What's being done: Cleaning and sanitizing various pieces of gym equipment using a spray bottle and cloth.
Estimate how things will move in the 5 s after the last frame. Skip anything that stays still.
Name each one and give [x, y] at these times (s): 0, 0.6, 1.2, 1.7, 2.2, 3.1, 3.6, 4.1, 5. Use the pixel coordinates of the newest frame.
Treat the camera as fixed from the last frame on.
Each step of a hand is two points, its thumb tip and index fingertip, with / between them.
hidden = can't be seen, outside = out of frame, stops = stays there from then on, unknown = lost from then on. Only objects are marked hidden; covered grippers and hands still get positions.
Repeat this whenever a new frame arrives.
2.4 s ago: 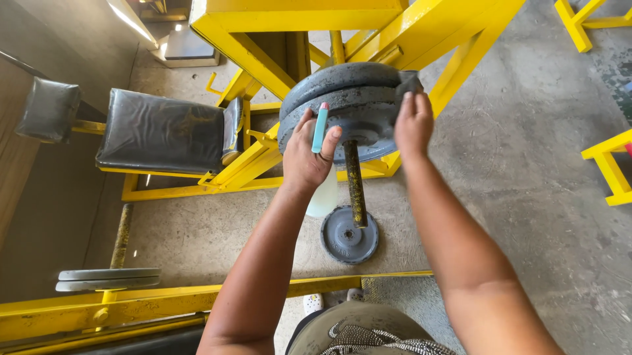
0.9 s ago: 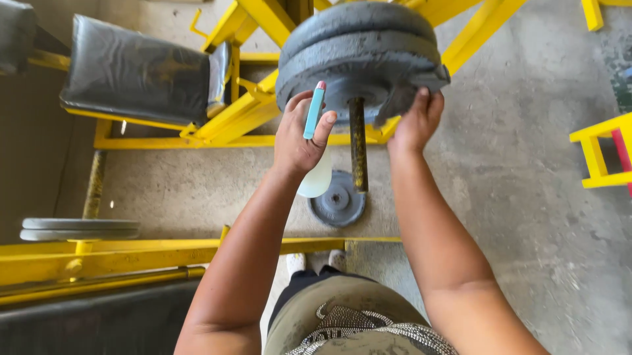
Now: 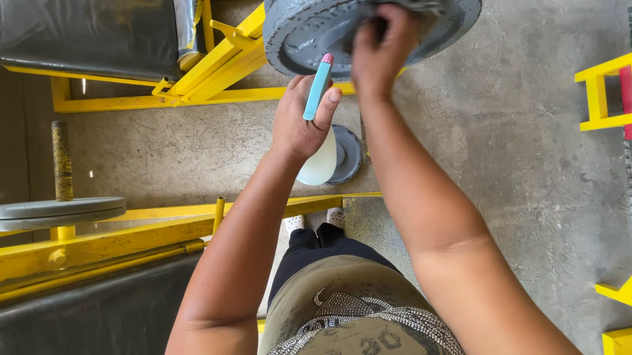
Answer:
white spray bottle with teal trigger head: [318, 136] [313, 140] [293, 155] [286, 157] [295, 161] [263, 161] [264, 154] [267, 152] [249, 168]
dark gray cleaning cloth: [390, 18] [368, 21] [376, 27] [338, 23] [373, 71] [302, 124] [304, 86] [344, 65] [286, 93]
left hand: [340, 92]/[327, 85] [335, 97]/[322, 92] [302, 107]/[299, 107] [295, 107]/[292, 105] [304, 110]/[298, 117] [283, 102]/[269, 118] [281, 98]/[271, 106] [278, 99]/[272, 107] [259, 126]/[255, 131]
right hand: [370, 25]/[382, 9] [353, 42]/[354, 21] [351, 54]/[357, 20] [314, 59]/[318, 57] [381, 63]/[387, 48] [310, 111]/[300, 100] [313, 71]/[296, 62] [380, 42]/[363, 22] [273, 115]/[280, 91]

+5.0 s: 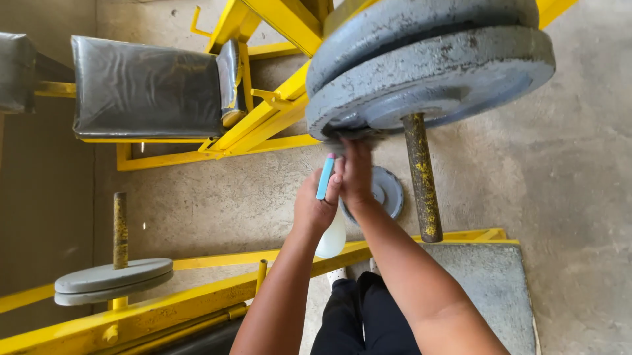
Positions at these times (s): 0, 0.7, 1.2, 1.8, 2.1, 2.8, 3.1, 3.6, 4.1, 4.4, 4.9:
white spray bottle with teal trigger head: [329, 217] [351, 215] [368, 219] [365, 223] [358, 238] [453, 243] [483, 234] [545, 237] [528, 253] [459, 233] [383, 189]
dark gray cleaning cloth: [354, 139] [444, 134] [423, 131] [425, 128] [393, 142] [470, 103] [466, 87] [478, 110] [444, 109] [448, 101] [389, 86]
left hand: [339, 175]/[331, 179] [370, 178]/[357, 177] [387, 180]/[375, 183] [377, 183]/[368, 177] [370, 196]/[363, 194] [483, 202]/[461, 199] [511, 188]/[484, 176] [566, 186]/[536, 174] [532, 202]/[508, 157] [470, 175]/[458, 143] [400, 130]/[389, 128]
right hand: [342, 161]/[347, 138] [413, 149]/[411, 132] [401, 157]/[399, 137] [392, 148]/[400, 130] [359, 176]/[365, 152] [447, 132]/[445, 105] [445, 113]/[436, 87] [461, 136]/[465, 113] [439, 112]/[442, 102] [457, 88]/[461, 80] [407, 79]/[401, 59]

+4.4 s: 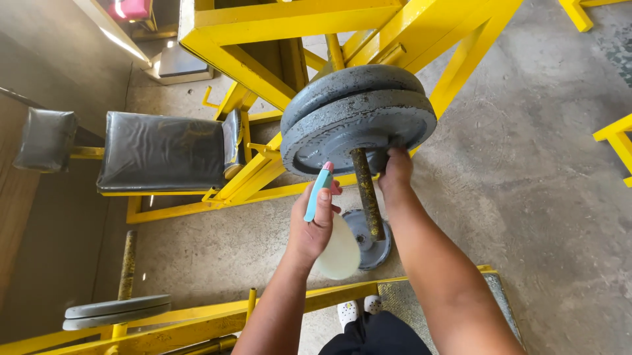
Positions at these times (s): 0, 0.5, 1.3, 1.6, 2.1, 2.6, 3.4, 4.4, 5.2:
white spray bottle with teal trigger head: [333, 234] [295, 211] [295, 196] [302, 184] [338, 158] [388, 136] [385, 134] [402, 88] [491, 79]
dark gray cleaning cloth: [383, 156] [311, 144] [345, 81] [396, 116] [415, 130] [361, 71] [370, 74] [307, 81] [386, 90]
left hand: [325, 190]/[334, 174] [296, 167]/[301, 169] [298, 151]/[306, 153] [317, 136]/[313, 143] [354, 107]/[343, 114] [382, 72]/[353, 80] [377, 71]/[355, 92] [380, 38]/[364, 66] [462, 33]/[450, 67]
right hand: [387, 145]/[390, 140] [322, 138]/[317, 126] [340, 87]/[346, 65] [420, 95]/[408, 96] [400, 112]/[387, 115] [370, 82]/[354, 58] [375, 89]/[362, 61] [321, 87]/[297, 83] [394, 98]/[377, 79]

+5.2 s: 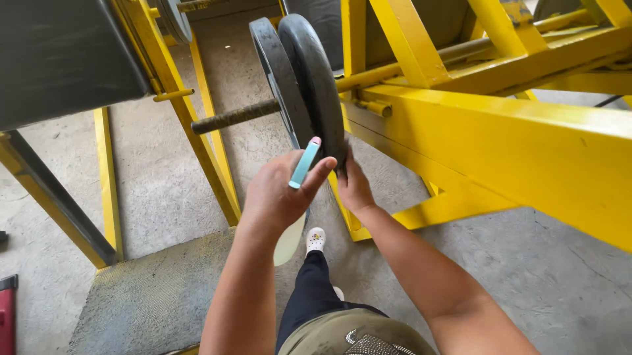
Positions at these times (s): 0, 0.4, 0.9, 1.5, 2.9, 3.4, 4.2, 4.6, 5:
white spray bottle with teal trigger head: [292, 217] [368, 230] [458, 207] [462, 192] [469, 200] [524, 233] [375, 192] [393, 150] [491, 130]
dark gray cleaning cloth: [344, 158] [410, 226] outside outside [595, 163] outside [439, 127] [512, 125] outside
left hand: [332, 163]/[308, 172] [426, 185]/[402, 184] [545, 191]/[522, 176] [557, 193]/[527, 176] [575, 184]/[530, 172] outside/[600, 209] [430, 159]/[413, 159] [467, 129]/[450, 131] outside
right hand: [339, 170]/[353, 143] [443, 216]/[416, 204] outside [588, 175]/[611, 137] [544, 172]/[564, 139] outside [421, 146]/[431, 115] [479, 142]/[492, 102] outside

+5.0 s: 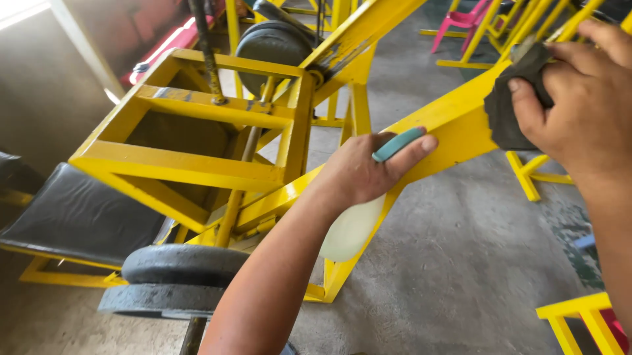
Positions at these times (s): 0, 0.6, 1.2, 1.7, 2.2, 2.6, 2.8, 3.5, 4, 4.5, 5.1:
white spray bottle with teal trigger head: [358, 210] [294, 239] [243, 274] [372, 226] [486, 232] [437, 284] [430, 290] [430, 288] [481, 263] [477, 258] [483, 278]
dark gray cleaning cloth: [521, 99] [501, 126] [313, 202] [545, 98] [528, 132] [444, 196] [420, 212] [384, 215] [389, 215] [378, 216] [399, 204]
left hand: [432, 149]/[406, 151] [351, 174]/[334, 174] [283, 202]/[277, 208] [436, 158]/[404, 172] [528, 165]/[492, 154] [448, 223]/[426, 225] [437, 236]/[415, 241] [423, 239]/[402, 243] [465, 223]/[434, 221] [458, 218]/[441, 229] [466, 236]/[445, 247]
right hand: [521, 100]/[537, 87] [424, 141]/[459, 108] [272, 223]/[266, 214] [501, 125]/[478, 101] [534, 148]/[540, 125] [450, 183]/[441, 179] [425, 199]/[414, 195] [375, 240]/[385, 207] [389, 230]/[390, 195] [381, 224]/[377, 196] [399, 209]/[396, 196]

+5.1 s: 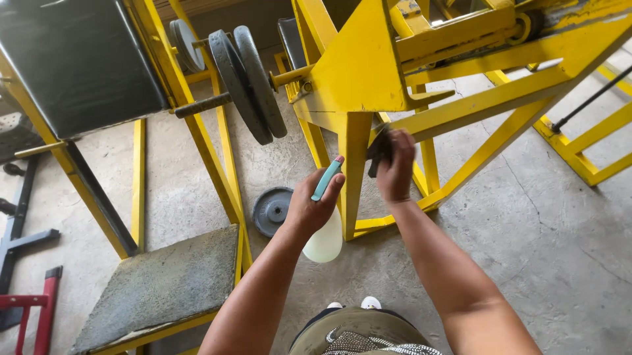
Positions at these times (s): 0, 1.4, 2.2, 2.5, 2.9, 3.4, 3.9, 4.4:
white spray bottle with teal trigger head: [323, 220] [407, 209] [484, 173] [485, 158] [478, 154] [489, 150] [515, 146] [500, 178]
dark gray cleaning cloth: [381, 147] [397, 130] [474, 106] [514, 91] [520, 86] [550, 80] [577, 70] [494, 89]
left hand: [343, 175]/[336, 179] [407, 161]/[397, 172] [499, 118]/[474, 134] [505, 105]/[480, 111] [504, 110]/[486, 114] [519, 109]/[495, 117] [525, 106]/[499, 114] [494, 142]/[467, 154]
right hand: [382, 155]/[381, 135] [387, 157]/[375, 130] [463, 125]/[453, 108] [504, 106]/[499, 84] [506, 102]/[509, 77] [535, 96]/[535, 74] [568, 86]/[564, 68] [481, 112]/[473, 90]

